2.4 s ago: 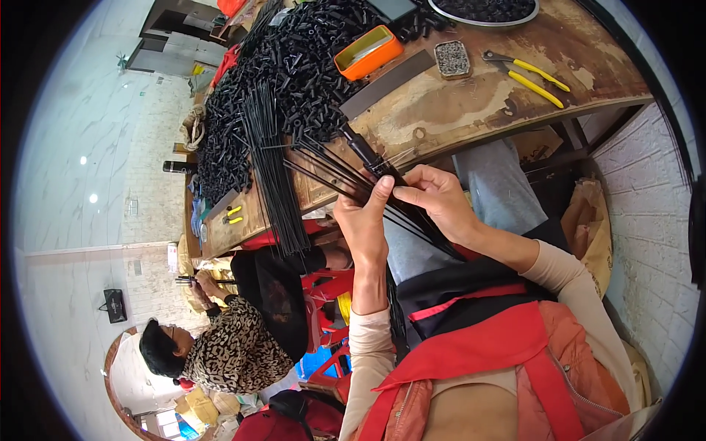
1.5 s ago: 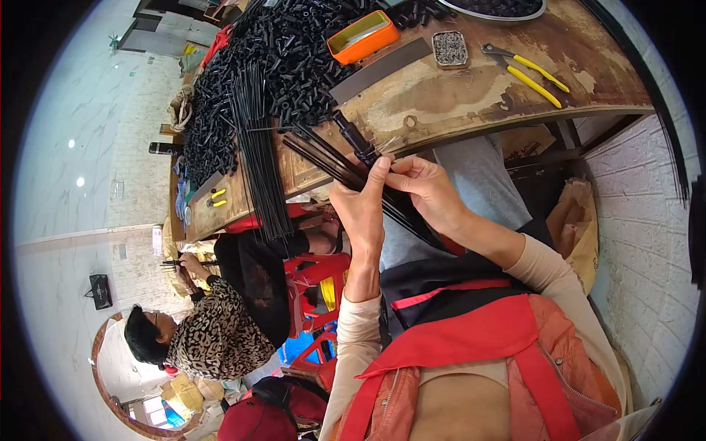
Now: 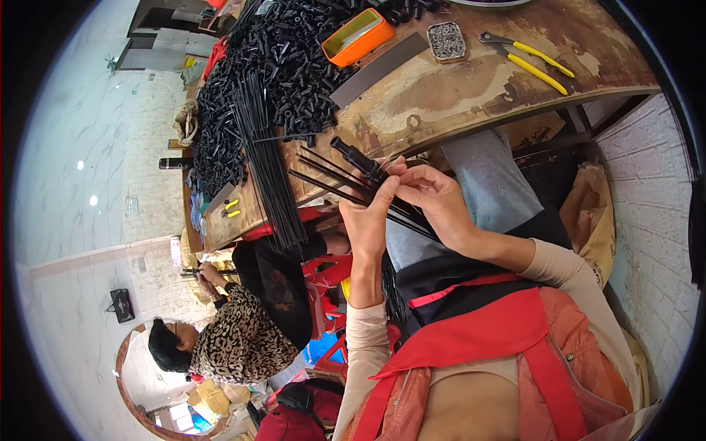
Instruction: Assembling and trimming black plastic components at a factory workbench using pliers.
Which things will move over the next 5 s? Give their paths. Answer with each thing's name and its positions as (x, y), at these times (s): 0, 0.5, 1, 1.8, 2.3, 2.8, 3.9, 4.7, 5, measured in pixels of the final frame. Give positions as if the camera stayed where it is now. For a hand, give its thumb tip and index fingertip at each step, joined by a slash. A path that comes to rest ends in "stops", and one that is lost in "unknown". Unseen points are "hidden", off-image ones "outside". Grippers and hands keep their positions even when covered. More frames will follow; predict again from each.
black umbrella rib bundle with plastic runner: (382, 196) (375, 212) (381, 205) (410, 190) (404, 203) (414, 213) (410, 212) (397, 203) (389, 205)
yellow-handled cutting pliers: (521, 56) (521, 56) (521, 56) (516, 48) (462, 208) (437, 213) (439, 236) (431, 212) (435, 205)
left hand: (395, 177)/(391, 166) (385, 195)/(393, 183) (397, 189)/(405, 181) (432, 182)/(424, 166) (430, 198)/(433, 174) (434, 212)/(440, 175) (420, 216)/(436, 199) (421, 196)/(419, 177) (413, 199)/(408, 188)
right hand: (400, 191)/(398, 183) (396, 202)/(380, 204) (404, 192)/(385, 193) (528, 69)/(534, 53) (503, 196)/(466, 173) (499, 175)/(456, 164) (471, 195)/(507, 243) (464, 213)/(487, 209) (485, 196)/(451, 171)

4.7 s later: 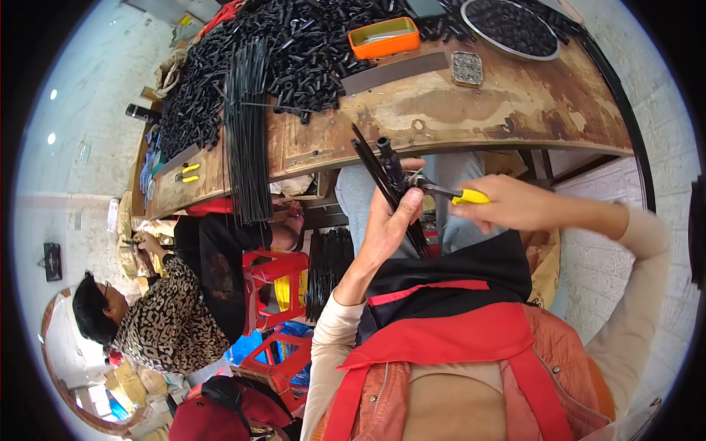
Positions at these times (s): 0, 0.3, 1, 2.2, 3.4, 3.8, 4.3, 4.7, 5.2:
black umbrella rib bundle with plastic runner: (394, 193) (386, 193) (394, 188) (413, 182) (406, 205) (388, 199) stops
yellow-handled cutting pliers: (458, 195) (458, 192) (464, 178) (460, 183) (468, 223) (455, 191) (452, 202) (447, 212) (442, 211)
left hand: (422, 189)/(419, 174) (415, 190)/(405, 182) (420, 187)/(414, 193) (435, 184)/(429, 172) (430, 213)/(442, 191) (416, 200)/(418, 179) (415, 202)/(412, 191) (414, 205)/(405, 195) (410, 201)/(403, 194)
right hand: (458, 212)/(474, 216) (473, 204)/(450, 174) (481, 180)/(455, 146) (488, 184)/(479, 146) (482, 257)/(469, 231) (473, 215)/(460, 182) (457, 220)/(459, 219) (447, 225)/(445, 231) (437, 222)/(442, 236)

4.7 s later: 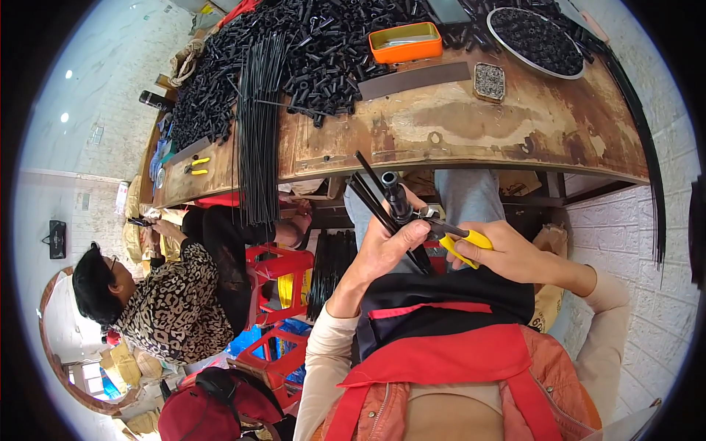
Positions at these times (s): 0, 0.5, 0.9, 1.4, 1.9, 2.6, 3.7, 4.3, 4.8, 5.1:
black umbrella rib bundle with plastic runner: (396, 219) (395, 217) (413, 228) (412, 221) (409, 222) (409, 193) (396, 215) (402, 222) (395, 216) (401, 219)
yellow-handled cutting pliers: (457, 237) (452, 236) (489, 255) (472, 236) (478, 243) (502, 108) (463, 177) (471, 190) (467, 177) (470, 226)
left hand: (423, 225)/(415, 211) (420, 220)/(414, 210) (439, 243)/(449, 208) (440, 230)/(439, 215) (438, 229)/(437, 218) (436, 202)/(435, 168) (383, 210)/(420, 171) (393, 224)/(430, 179) (387, 209)/(429, 171) (388, 212)/(432, 208)
right hand: (455, 246)/(453, 251) (446, 242)/(449, 255) (492, 296)/(474, 263) (473, 253)/(469, 236) (477, 247)/(475, 263) (509, 120)/(505, 109) (430, 204)/(427, 200) (432, 217)/(430, 213) (454, 208)/(457, 206) (474, 245)/(465, 231)

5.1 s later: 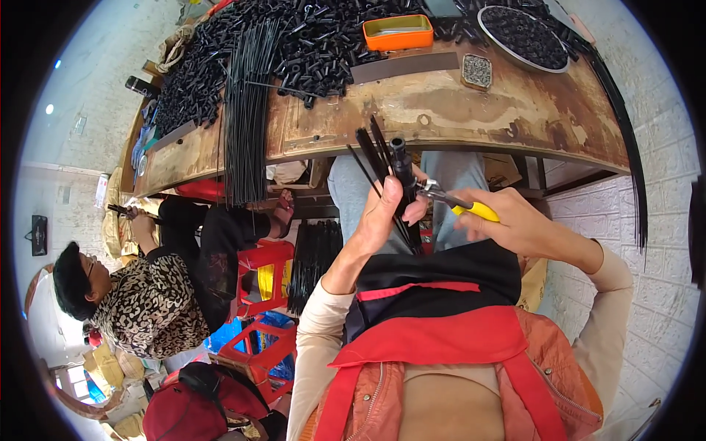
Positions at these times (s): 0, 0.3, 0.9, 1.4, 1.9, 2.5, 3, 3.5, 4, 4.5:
black umbrella rib bundle with plastic runner: (397, 192) (401, 198) (404, 196) (338, 157) (442, 197) (447, 206) (428, 208) (433, 217) (435, 222) (456, 206)
yellow-handled cutting pliers: (461, 204) (474, 213) (480, 201) (461, 137) (496, 112) stops
left hand: (386, 182)/(425, 184) (394, 191)/(428, 197) (396, 188)/(437, 189) (322, 137)/(353, 129) (255, 168)/(283, 152) (416, 192)/(428, 191) (422, 194)/(422, 172) (431, 201)/(425, 190) (421, 206)/(425, 198) (450, 193)/(449, 178)
right hand: (467, 220)/(457, 207) (469, 223)/(476, 235) (486, 220)/(476, 205) (462, 158)/(462, 132) (509, 227)/(521, 181) (457, 214)/(456, 180) (425, 192)/(430, 173) (429, 211)/(453, 193) (443, 214)/(451, 187) (468, 180)/(474, 158)

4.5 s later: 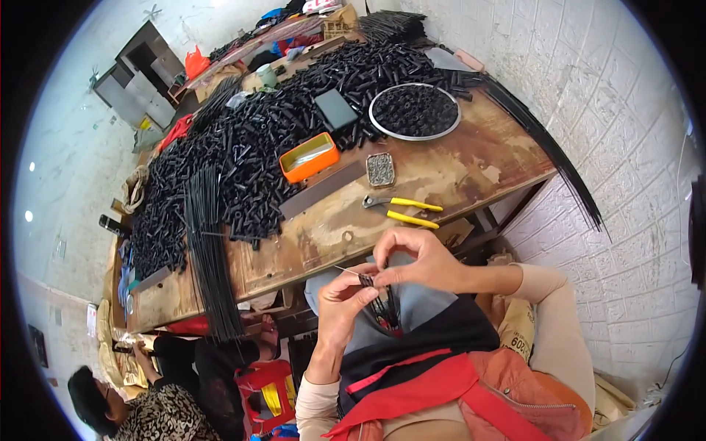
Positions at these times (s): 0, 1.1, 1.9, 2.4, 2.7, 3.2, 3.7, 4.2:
black umbrella rib bundle with plastic runner: (382, 303) (386, 294) (378, 298) (379, 298) (379, 296) (377, 301) (393, 289) (392, 285)
small round black plastic cap: hidden hidden (380, 256) (377, 251) (376, 250) (378, 251) (401, 248) (394, 241)
left hand: (377, 293)/(372, 282) (390, 277)/(377, 275) (389, 280)/(386, 259) (387, 277)/(384, 258) (385, 276)/(382, 260) (387, 274)/(382, 262) (389, 264)/(392, 255) (392, 262)/(389, 252)
right hand: (382, 281)/(380, 262) (429, 112)/(425, 110) (388, 251)/(378, 246) (377, 246)/(376, 242) (375, 246)/(375, 242) (387, 264)/(384, 251) (410, 258)/(410, 243) (407, 257)/(404, 242)

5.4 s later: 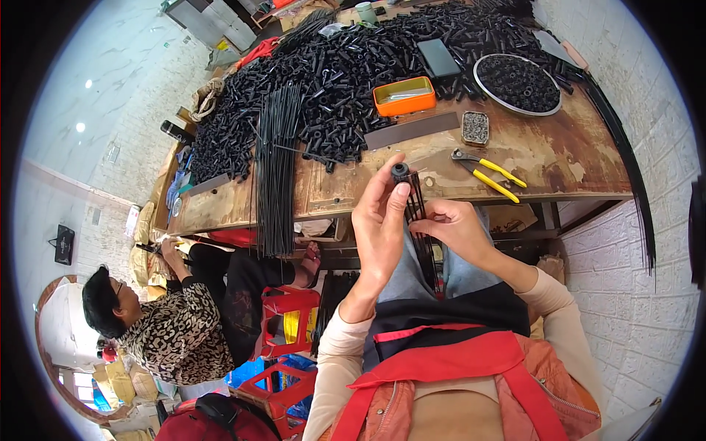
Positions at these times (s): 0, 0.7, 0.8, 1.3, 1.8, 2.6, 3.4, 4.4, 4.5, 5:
black umbrella rib bundle with plastic runner: (420, 232) (415, 235) (408, 234) (417, 241) (423, 259) (423, 266) (433, 272) (432, 263) (431, 272) (433, 264)
yellow-handled cutting pliers: (488, 171) (488, 171) (488, 171) (500, 180) (466, 203) (464, 213) (488, 247) (477, 238) (483, 270) (474, 239)
small round black plastic cap: (400, 172) (390, 181) (381, 184) (398, 195) (409, 224) (411, 232) (426, 245) (416, 234) (420, 245) (419, 234)
left hand: (413, 187)/(404, 158) (398, 187)/(391, 160) (390, 189)/(383, 163) (414, 200)/(411, 171) (432, 231)/(428, 195) (435, 242)/(435, 207) (451, 258)/(457, 227) (437, 248)/(444, 217) (438, 263)/(448, 226) (440, 247)/(443, 223)
right hand: (414, 226)/(418, 226) (424, 229)/(439, 220) (459, 201)/(470, 186) (501, 172)/(492, 178) (480, 210)/(451, 178) (473, 222)/(447, 190) (487, 260)/(489, 226) (497, 253)/(488, 224) (491, 301)/(480, 278) (476, 258)/(470, 232)

